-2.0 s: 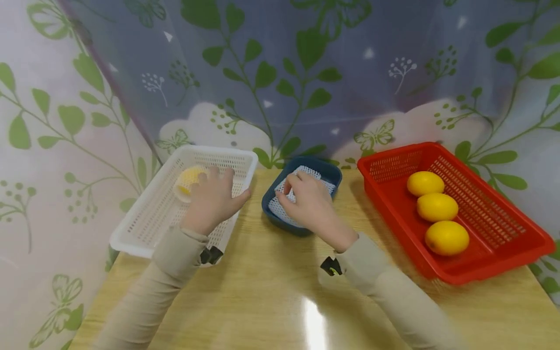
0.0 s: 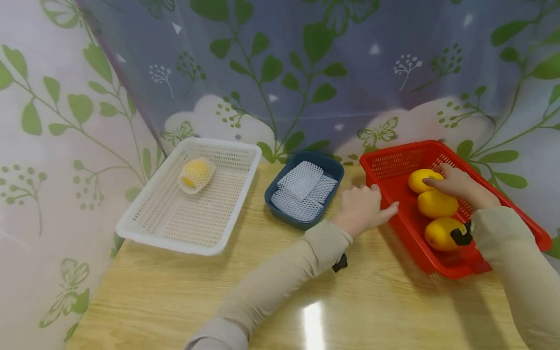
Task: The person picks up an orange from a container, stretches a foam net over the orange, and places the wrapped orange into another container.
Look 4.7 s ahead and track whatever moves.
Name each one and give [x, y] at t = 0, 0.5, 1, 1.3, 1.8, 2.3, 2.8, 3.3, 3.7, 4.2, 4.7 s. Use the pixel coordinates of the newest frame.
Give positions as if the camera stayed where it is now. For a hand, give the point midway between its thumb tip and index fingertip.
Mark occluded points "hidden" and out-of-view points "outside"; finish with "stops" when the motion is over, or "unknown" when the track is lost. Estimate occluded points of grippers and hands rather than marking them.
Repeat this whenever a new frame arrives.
yellow-orange fruit: [425, 182] [424, 182] [417, 187] [413, 189] [415, 187] [419, 184] [423, 175] [416, 164] [396, 172] [367, 194] [344, 221]
left hand: [378, 202] [386, 204] [385, 205] [384, 206] [381, 206] [383, 204] [385, 211] [367, 231] [348, 247] [336, 259] [328, 251]

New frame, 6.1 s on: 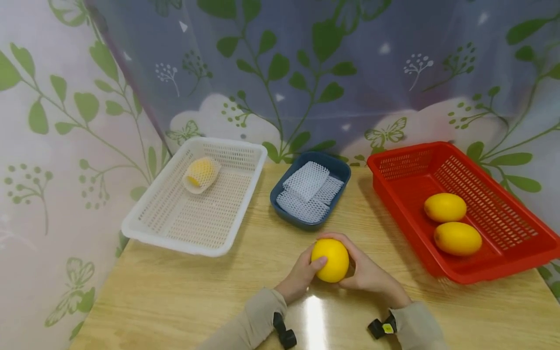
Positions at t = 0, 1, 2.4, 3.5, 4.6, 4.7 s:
white foam net sleeve: [307, 180] [307, 180] [307, 180] [305, 179] [320, 188] [322, 191]
left hand: [328, 247] [330, 253] [333, 258] [336, 257] [335, 253] [333, 250]
right hand: [326, 256] [332, 251] [315, 188] [314, 184] [339, 193] [340, 196]

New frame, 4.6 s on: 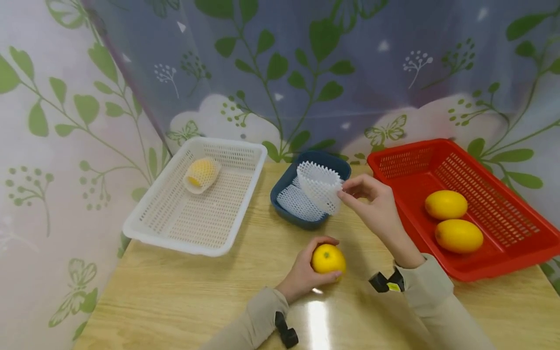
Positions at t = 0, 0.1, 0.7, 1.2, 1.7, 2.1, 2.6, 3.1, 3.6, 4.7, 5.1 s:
white foam net sleeve: [319, 187] [321, 191] [327, 209] [323, 226] [325, 235] [329, 242] [329, 255] [333, 251] [339, 256] [330, 263] [329, 261]
left hand: [335, 251] [333, 249] [318, 226] [316, 227] [323, 228] [322, 234] [320, 240] [324, 239] [317, 231] [308, 243] [303, 240]
right hand: [338, 192] [340, 195] [347, 219] [341, 241] [333, 250] [330, 238] [329, 240] [345, 229] [346, 232] [333, 241] [337, 242]

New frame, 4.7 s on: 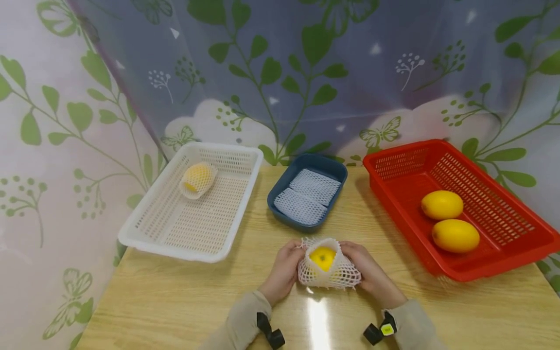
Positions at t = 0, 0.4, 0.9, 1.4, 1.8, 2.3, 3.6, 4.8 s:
yellow-orange fruit: [326, 264] [325, 263] [325, 263] [316, 260] [311, 256] [313, 254] [308, 254] [309, 255]
white foam net sleeve: [328, 265] [327, 264] [327, 264] [318, 259] [313, 256] [314, 255] [311, 256] [310, 258]
left hand: [306, 246] [301, 243] [318, 250] [321, 253] [316, 250] [318, 251] [312, 249] [309, 250]

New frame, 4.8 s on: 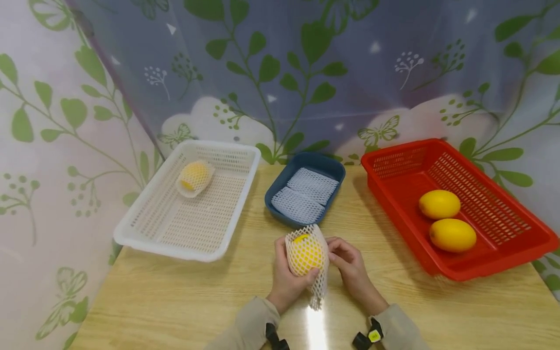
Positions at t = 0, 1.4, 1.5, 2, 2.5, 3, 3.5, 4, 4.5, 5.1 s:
yellow-orange fruit: [306, 255] [310, 258] [312, 257] [318, 250] [319, 249] [319, 249] [316, 251] [320, 249] [320, 245] [310, 250]
white foam net sleeve: [308, 258] [311, 264] [314, 263] [319, 254] [320, 252] [319, 251] [317, 254] [320, 251] [320, 248] [311, 252]
left hand: [306, 249] [308, 248] [308, 247] [305, 244] [304, 241] [301, 239] [297, 237] [297, 239] [304, 240] [307, 240]
right hand: [325, 248] [325, 246] [328, 244] [334, 241] [334, 239] [333, 238] [332, 244] [334, 240] [335, 237] [328, 243]

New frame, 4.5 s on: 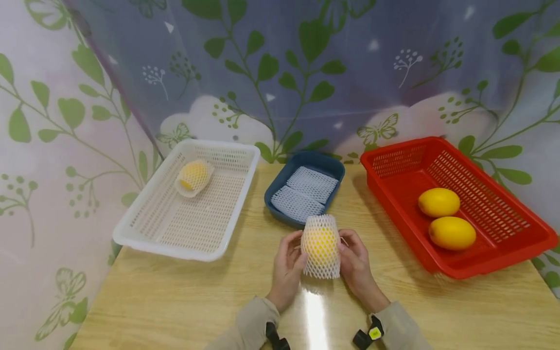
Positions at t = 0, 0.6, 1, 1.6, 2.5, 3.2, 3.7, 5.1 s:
yellow-orange fruit: [320, 244] [310, 249] [310, 247] [315, 243] [311, 239] [282, 238] [237, 229] [210, 180]
white foam net sleeve: [320, 247] [311, 251] [312, 250] [316, 246] [312, 238] [284, 235] [239, 226] [213, 178]
left hand: [304, 239] [306, 239] [306, 238] [304, 236] [310, 235] [289, 233] [247, 225] [214, 179]
right hand: [335, 236] [328, 242] [325, 240] [329, 239] [324, 239] [315, 221] [281, 202] [238, 203]

